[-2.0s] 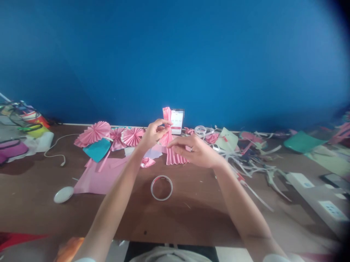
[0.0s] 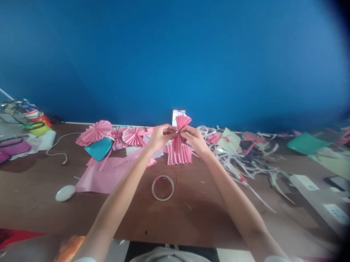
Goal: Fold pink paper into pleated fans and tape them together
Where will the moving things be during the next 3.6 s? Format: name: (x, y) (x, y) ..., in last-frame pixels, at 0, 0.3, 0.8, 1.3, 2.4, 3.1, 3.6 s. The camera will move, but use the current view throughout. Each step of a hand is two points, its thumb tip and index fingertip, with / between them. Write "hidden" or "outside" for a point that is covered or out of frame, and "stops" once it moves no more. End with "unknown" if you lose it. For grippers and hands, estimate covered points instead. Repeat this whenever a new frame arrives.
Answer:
pink pleated paper fan: (179, 132) (179, 134) (179, 126) (178, 132) (173, 137) (174, 138) (178, 140)
left hand: (179, 134)/(177, 131) (176, 135)/(174, 137) (167, 124)/(167, 127) (168, 125)/(168, 129) stops
right hand: (181, 133)/(182, 136) (184, 131)/(184, 137) (195, 122)/(194, 128) (190, 124)/(193, 130) (177, 137)/(178, 138) (175, 132)/(177, 139) (179, 131)/(179, 138)

